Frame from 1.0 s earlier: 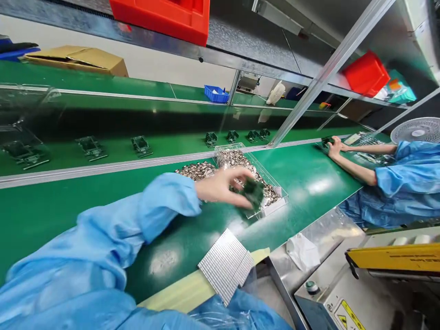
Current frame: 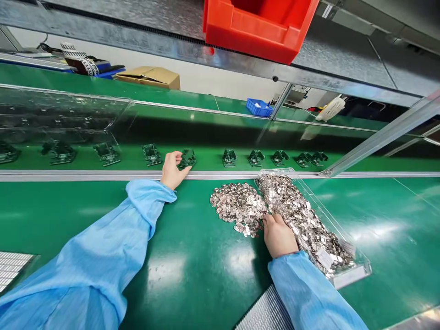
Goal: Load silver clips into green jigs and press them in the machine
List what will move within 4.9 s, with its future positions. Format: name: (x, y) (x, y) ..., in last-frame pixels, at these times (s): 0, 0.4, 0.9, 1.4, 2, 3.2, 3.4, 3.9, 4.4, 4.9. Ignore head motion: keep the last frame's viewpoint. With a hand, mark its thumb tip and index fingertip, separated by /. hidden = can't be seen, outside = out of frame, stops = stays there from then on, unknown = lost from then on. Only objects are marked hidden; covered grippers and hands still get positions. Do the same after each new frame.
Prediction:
green plastic jig: (186, 159) (186, 159) (189, 161) (197, 158) outside outside outside outside outside outside
small silver clip: hidden hidden (260, 221) (267, 231) outside hidden hidden hidden hidden hidden
left hand: (189, 166)/(182, 155) (190, 171)/(182, 145) (192, 171)/(186, 153) (204, 170)/(191, 159) outside/(305, 325) outside/(283, 320) outside/(283, 322) outside outside/(309, 317) outside/(314, 320)
right hand: (267, 221)/(264, 224) (268, 222)/(264, 218) (265, 226)/(263, 223) (275, 239)/(267, 232) outside outside outside outside outside outside

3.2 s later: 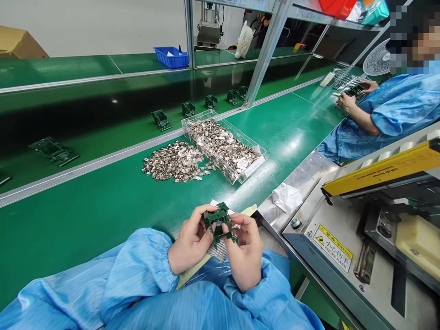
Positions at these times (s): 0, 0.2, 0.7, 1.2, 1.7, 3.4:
green plastic jig: (219, 223) (218, 223) (226, 241) (240, 214) (242, 211) outside
left hand: (216, 230)/(216, 211) (217, 230)/(216, 212) (222, 240)/(222, 222) (235, 216)/(233, 200) (235, 214)/(237, 200) (422, 300)/(438, 270)
right hand: (226, 226)/(231, 223) (223, 224)/(230, 225) (232, 237)/(239, 241) (233, 238)/(228, 253) (224, 246)/(223, 255) unknown

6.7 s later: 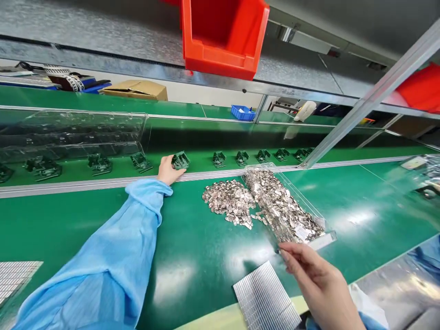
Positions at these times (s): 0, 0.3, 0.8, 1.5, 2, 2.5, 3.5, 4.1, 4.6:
green plastic jig: (180, 161) (228, 229) (254, 300) (252, 305) (259, 322) outside (295, 290) (296, 292) (306, 316)
small silver clip: (278, 250) (270, 284) hidden hidden hidden hidden hidden hidden hidden
left hand: (187, 170)/(178, 157) (233, 244)/(224, 216) (252, 312)/(253, 277) (243, 303)/(246, 280) (252, 320)/(254, 294) outside/(271, 316) (285, 293)/(289, 272) (289, 295)/(288, 272) (291, 313)/(297, 294)
right hand: (283, 255)/(279, 249) (277, 287)/(273, 293) (258, 300)/(258, 308) (255, 303)/(257, 307) (260, 320)/(265, 325) outside outside outside (301, 313)/(300, 324)

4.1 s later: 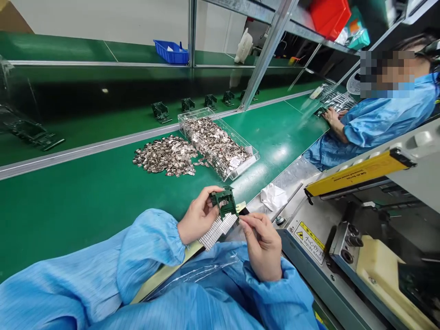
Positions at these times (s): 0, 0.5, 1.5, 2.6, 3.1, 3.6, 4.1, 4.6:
green plastic jig: (421, 289) (421, 289) outside (287, 247) (249, 168) (130, 114) (138, 112) (138, 112)
green plastic jig: (224, 202) (229, 212) outside hidden hidden hidden hidden hidden
green plastic jig: (38, 136) (38, 136) (38, 136) (38, 136) (38, 136) (38, 136) (66, 130) (79, 136)
left hand: (221, 206)/(221, 192) (222, 216)/(226, 203) outside (281, 258)/(295, 238) (232, 183)/(242, 154) (136, 120)/(119, 110) (87, 143)/(41, 124) (105, 145)/(82, 135)
right hand: (244, 224)/(239, 221) (229, 212)/(229, 219) outside unknown

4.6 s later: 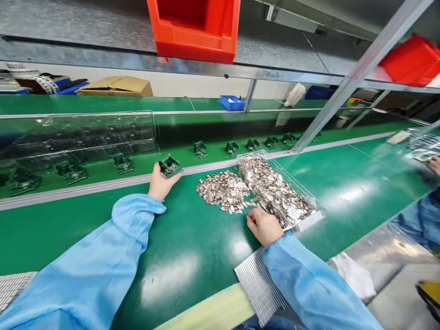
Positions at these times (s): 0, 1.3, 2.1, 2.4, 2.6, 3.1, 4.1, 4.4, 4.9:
green plastic jig: (170, 166) (266, 279) (279, 303) (293, 325) outside (300, 274) (292, 268) (300, 283) (307, 299)
left hand: (183, 176)/(172, 166) (253, 282)/(258, 261) (262, 300)/(267, 279) (271, 313)/(277, 293) (278, 327)/(284, 306) (279, 268)/(280, 250) (278, 270)/(278, 248) (279, 279)/(286, 261) (284, 290)/(293, 272)
right hand: (251, 217)/(250, 222) (263, 276)/(273, 272) (270, 298)/(278, 291) (280, 315)/(291, 312) (286, 328)/(299, 327) (289, 314)/(277, 318) (301, 316)/(294, 310) (293, 284)/(290, 280) (298, 292)/(308, 279)

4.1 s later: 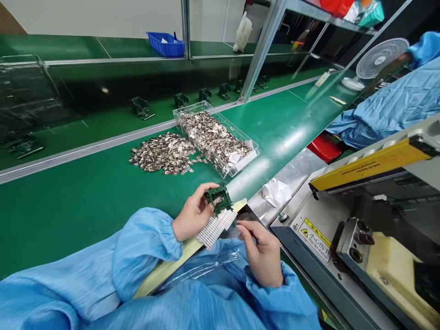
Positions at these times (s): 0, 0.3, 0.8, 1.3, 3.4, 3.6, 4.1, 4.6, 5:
green plastic jig: (428, 286) (428, 286) (428, 286) (428, 286) (118, 109) (133, 111) stops
green plastic jig: (219, 199) (225, 207) (226, 214) outside hidden hidden hidden hidden hidden
green plastic jig: (23, 146) (23, 146) (23, 146) (23, 146) (23, 146) (23, 146) outside (27, 134) (171, 214)
small silver clip: hidden hidden hidden hidden hidden hidden hidden (192, 192) (197, 217)
left hand: (217, 205)/(218, 188) (216, 211)/(222, 196) (219, 217)/(226, 202) (386, 301)/(410, 258) (126, 112)/(109, 104) (132, 121)/(113, 109) (63, 145)/(16, 132) (108, 157)/(83, 140) (188, 227)/(181, 200)
right hand: (234, 229)/(230, 227) (227, 210)/(225, 208) (228, 214)/(238, 202) outside unknown

